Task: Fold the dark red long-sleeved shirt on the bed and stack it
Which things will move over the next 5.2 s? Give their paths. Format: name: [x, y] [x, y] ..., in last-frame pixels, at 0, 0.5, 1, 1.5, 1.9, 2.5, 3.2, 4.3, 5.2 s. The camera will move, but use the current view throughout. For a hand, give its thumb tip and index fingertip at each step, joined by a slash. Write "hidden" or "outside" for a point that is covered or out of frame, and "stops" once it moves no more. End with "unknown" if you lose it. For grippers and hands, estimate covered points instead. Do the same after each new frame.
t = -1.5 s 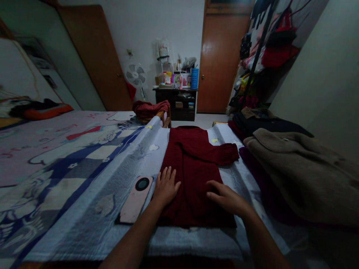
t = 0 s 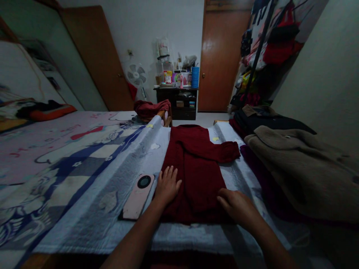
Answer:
left hand: [179, 181]/[177, 170] [184, 212]/[181, 190] [170, 201]/[173, 198] [189, 212]/[188, 205] [174, 174]/[176, 166] [176, 183]/[178, 172] [180, 185]/[179, 175] [179, 151]/[182, 143] [183, 144]/[182, 140]
right hand: [220, 198]/[219, 202] [202, 199]/[200, 198] [180, 161]/[180, 157] [187, 163]/[186, 159] [187, 163]/[186, 160] [182, 199]/[182, 182] [202, 170]/[200, 168] [237, 133]/[233, 130] [193, 149]/[192, 144]

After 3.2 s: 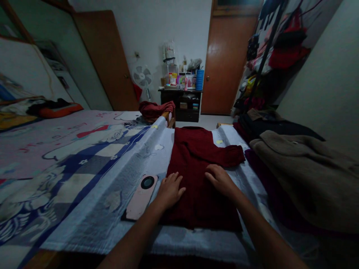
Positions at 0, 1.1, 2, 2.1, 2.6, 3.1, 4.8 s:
dark red long-sleeved shirt: [197, 171] [197, 170] [192, 166] [192, 165] [192, 165] [192, 165] [195, 163]
left hand: [184, 188]/[183, 177] [183, 152]/[186, 144] [187, 146]/[185, 142] [185, 143]/[183, 138] [186, 137]/[183, 134] [188, 137]/[185, 135] [187, 141]/[184, 136]
right hand: [206, 173]/[204, 171] [243, 137]/[239, 133] [196, 151]/[196, 147] stops

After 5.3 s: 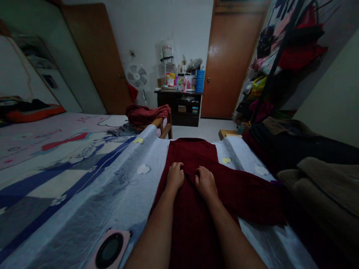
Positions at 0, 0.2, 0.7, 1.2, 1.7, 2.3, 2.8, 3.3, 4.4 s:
left hand: [180, 170]/[184, 165] [182, 171]/[184, 165] [180, 171]/[182, 170] [186, 170]/[185, 174] [189, 177]/[189, 168] [181, 174]/[185, 165] [187, 174]/[187, 170] [190, 172]/[190, 166] [189, 171]/[192, 169]
right hand: [198, 176]/[196, 170] [197, 176]/[196, 170] [203, 161]/[201, 160] [208, 161]/[207, 160] [208, 158]/[207, 154] [203, 160]/[208, 151] [202, 163]/[204, 158] [204, 164]/[206, 162] [214, 160]/[215, 154]

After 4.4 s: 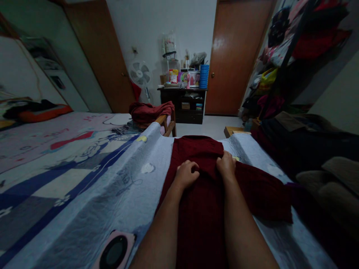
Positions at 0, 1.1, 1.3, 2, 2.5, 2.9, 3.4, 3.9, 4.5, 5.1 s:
left hand: [195, 171]/[198, 169] [187, 164]/[188, 160] [189, 168]/[189, 161] [193, 153]/[186, 147] [192, 151]/[187, 145] [189, 152]/[187, 148] [195, 179]/[193, 166] [196, 177]/[198, 165] [197, 175]/[199, 170] [194, 177]/[200, 172]
right hand: [221, 158]/[222, 152] [221, 154]/[221, 155] [222, 155]/[220, 155] [220, 154]/[216, 154] [220, 153]/[216, 153] [222, 154]/[219, 150] [214, 153]/[210, 151] [212, 158]/[211, 158] [205, 161]/[205, 157] [207, 163]/[205, 160]

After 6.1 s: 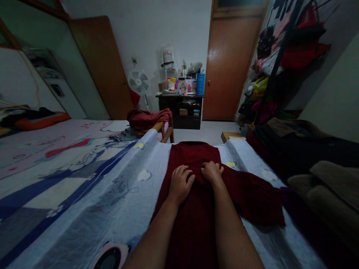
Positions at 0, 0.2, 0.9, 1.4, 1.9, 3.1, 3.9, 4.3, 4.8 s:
dark red long-sleeved shirt: [194, 198] [194, 198] [193, 199] [193, 199] [195, 203] [204, 226] [202, 231] [201, 227] [200, 230]
left hand: [193, 175]/[193, 172] [190, 175]/[190, 170] [184, 162]/[187, 159] [191, 163]/[189, 155] [196, 188]/[192, 175] [198, 207]/[191, 188] stops
right hand: [203, 168]/[202, 167] [205, 166]/[204, 167] [195, 171]/[194, 164] [208, 164]/[204, 162] [206, 168]/[203, 165] [261, 183]/[256, 178] [242, 212]/[227, 201] [212, 242]/[209, 218] [213, 247]/[208, 224]

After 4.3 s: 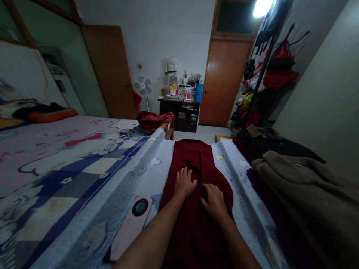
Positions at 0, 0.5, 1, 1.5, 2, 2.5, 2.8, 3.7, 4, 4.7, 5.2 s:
left hand: [195, 181]/[191, 170] [195, 180]/[190, 170] [195, 181]/[191, 170] [194, 181]/[191, 171] [195, 180]/[191, 170] [195, 180]/[191, 171] [195, 181]/[191, 171] [187, 177]/[191, 173] [182, 172]/[186, 168] [176, 166]/[181, 165] [185, 172]/[182, 166]
right hand: [204, 197]/[203, 185] [205, 198]/[202, 188] [205, 197]/[202, 187] [206, 197]/[202, 188] [207, 199]/[202, 188] [209, 199]/[204, 186] [211, 200]/[206, 188] [214, 197]/[206, 186] [208, 202]/[197, 192] [197, 217]/[181, 208] [205, 176]/[199, 172]

